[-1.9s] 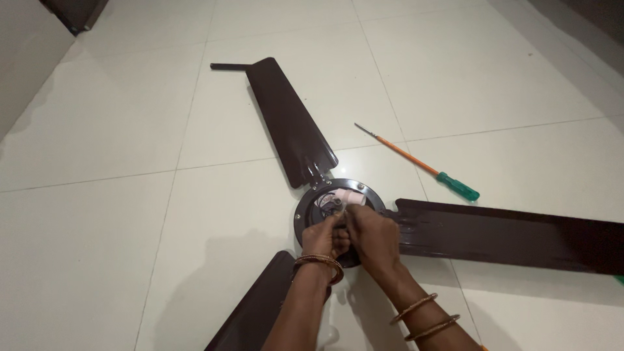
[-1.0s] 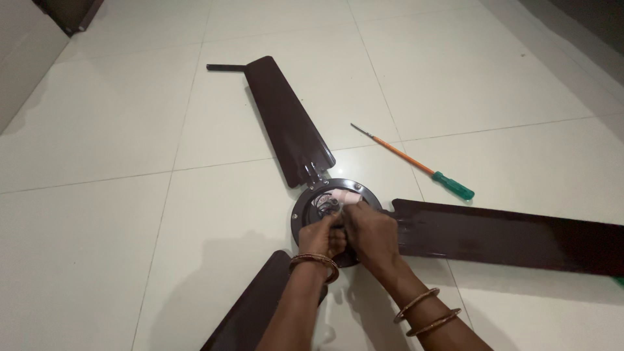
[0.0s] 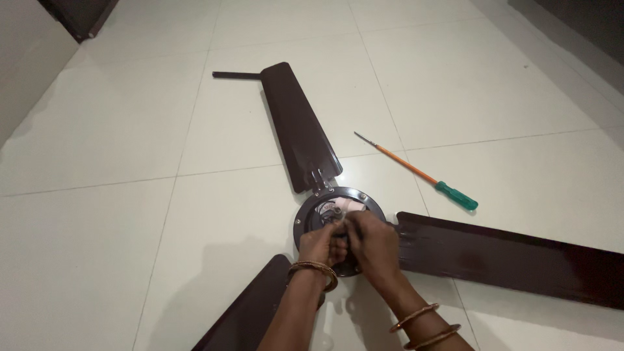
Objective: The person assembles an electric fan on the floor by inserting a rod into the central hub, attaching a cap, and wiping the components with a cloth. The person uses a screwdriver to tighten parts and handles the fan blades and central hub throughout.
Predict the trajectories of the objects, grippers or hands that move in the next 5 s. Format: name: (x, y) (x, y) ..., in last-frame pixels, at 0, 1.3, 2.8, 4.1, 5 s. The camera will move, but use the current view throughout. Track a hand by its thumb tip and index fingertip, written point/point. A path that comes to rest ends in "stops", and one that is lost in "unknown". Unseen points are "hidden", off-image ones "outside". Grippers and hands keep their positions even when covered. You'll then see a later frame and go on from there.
left hand: (339, 223)/(344, 232) (341, 224)/(338, 240) (344, 229)/(336, 217) (341, 229)/(333, 216) (339, 227)/(331, 213)

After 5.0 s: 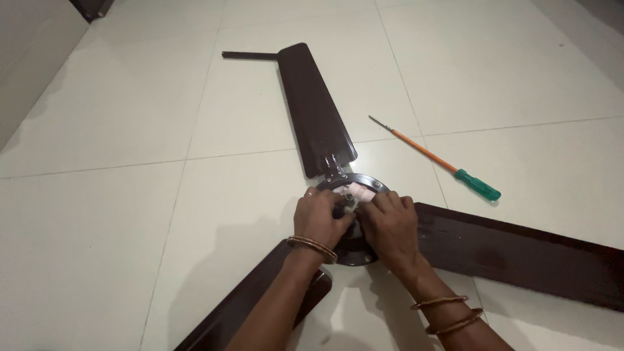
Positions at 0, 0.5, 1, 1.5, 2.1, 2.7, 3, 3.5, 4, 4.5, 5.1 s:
orange screwdriver with green handle: (436, 159) (436, 159) (430, 165) (485, 171) (488, 274) (468, 263) (469, 268) (468, 270) (469, 270) (467, 269) (468, 264)
right hand: (359, 213)/(363, 209) (359, 216)/(366, 211) (457, 196)/(464, 187) (520, 201)/(529, 207) (505, 294)/(508, 277) (478, 273)/(488, 278) (476, 277)/(496, 290) (473, 278)/(490, 291) (475, 277)/(488, 290) (473, 278)/(487, 291) (470, 274)/(485, 278)

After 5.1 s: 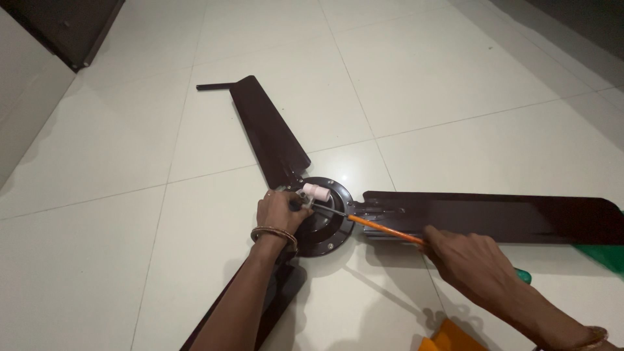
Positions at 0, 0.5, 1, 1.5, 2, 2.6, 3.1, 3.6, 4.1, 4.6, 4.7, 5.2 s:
orange screwdriver with green handle: (420, 241) (422, 233) (424, 229) (421, 226) (423, 227) (421, 233) (441, 163) (425, 167) (415, 162) (378, 192) stops
left hand: (310, 213)/(301, 201) (310, 213)/(301, 202) (311, 213)/(302, 203) (311, 213)/(302, 201) (313, 214)/(303, 202) (312, 213)/(303, 201) (314, 214)/(305, 201) (270, 216)/(267, 206) (257, 223)/(251, 216) (197, 282)/(192, 273) (163, 308)/(162, 298) outside
right hand: (427, 251)/(441, 252) (434, 236)/(444, 240) (416, 239)/(428, 233) (416, 229)/(422, 239) (413, 233)/(423, 233) (405, 233)/(415, 244) (439, 173)/(436, 166) (421, 172)/(422, 170) (397, 171)/(395, 159) (323, 257)/(311, 240) (304, 275)/(291, 256) outside/(231, 337)

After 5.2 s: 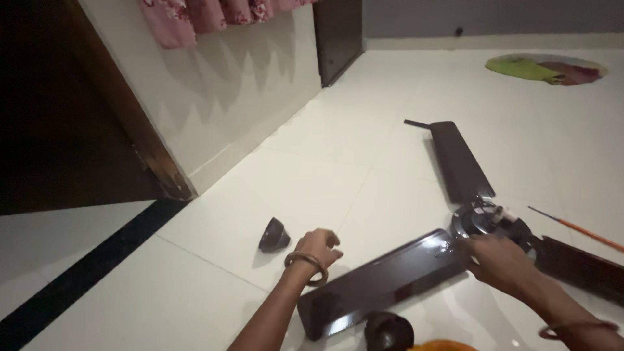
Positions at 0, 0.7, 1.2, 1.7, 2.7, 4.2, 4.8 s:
dark brown three-blade ceiling fan: (490, 234) (490, 234) (485, 245) (492, 243) (522, 231) (517, 216) (517, 216)
left hand: (340, 254)/(336, 243) (412, 205)/(404, 199) (459, 237)/(442, 235) (471, 229)/(455, 232) (494, 213)/(485, 215) (435, 144)/(433, 144) (417, 164)/(413, 153)
right hand: (463, 266)/(452, 250) (497, 227)/(508, 217) (488, 221)/(496, 220) (506, 230)/(507, 226) (525, 211)/(533, 210) (482, 156)/(483, 150) (451, 154)/(457, 138)

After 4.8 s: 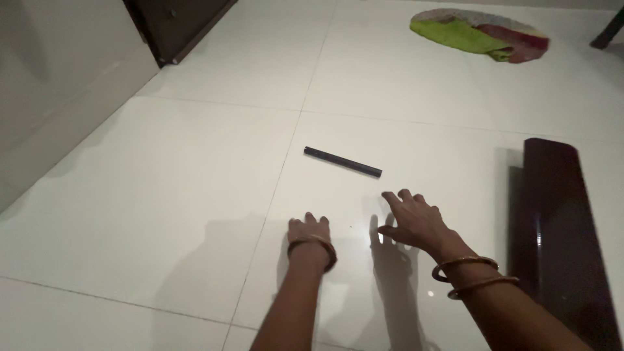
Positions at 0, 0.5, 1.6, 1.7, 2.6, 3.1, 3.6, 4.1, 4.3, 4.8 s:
dark metal fan rod: (343, 162) (334, 162) (389, 333) outside hidden hidden hidden hidden hidden hidden
left hand: (328, 256)/(318, 227) (331, 266)/(317, 222) (357, 206)/(357, 247) (385, 237)/(387, 287) unknown
right hand: (381, 233)/(386, 196) (360, 190)/(361, 164) outside outside unknown

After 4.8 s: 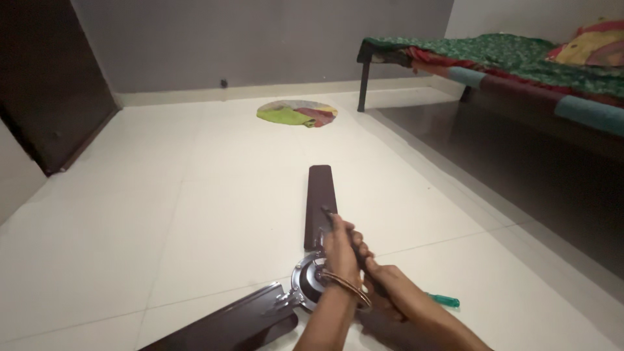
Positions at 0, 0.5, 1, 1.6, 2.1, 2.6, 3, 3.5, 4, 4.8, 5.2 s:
dark metal fan rod: (359, 256) (356, 261) (361, 278) (374, 291) (404, 277) (498, 319) (467, 322) (414, 309) (371, 302) (383, 306) (377, 284)
green cloth: outside outside outside outside outside outside outside (421, 266) (364, 283) (393, 268) (363, 289)
left hand: (336, 214)/(352, 227) (299, 200)/(319, 211) (329, 226)/(347, 236) (364, 229)/(385, 268) (396, 278)/(406, 309) (490, 309)/(505, 343) (459, 311)/(474, 342) (404, 318)/outside (361, 307)/(375, 323) (367, 306)/(376, 326) (351, 283)/(352, 275)
right hand: (371, 256)/(380, 293) (386, 277)/(389, 308) (373, 282)/(365, 293) (375, 249)/(365, 251) (441, 251)/(422, 254) outside outside (426, 261)/(414, 273) (370, 283)/(359, 294) (401, 288)/(385, 269) (366, 313)/(358, 297)

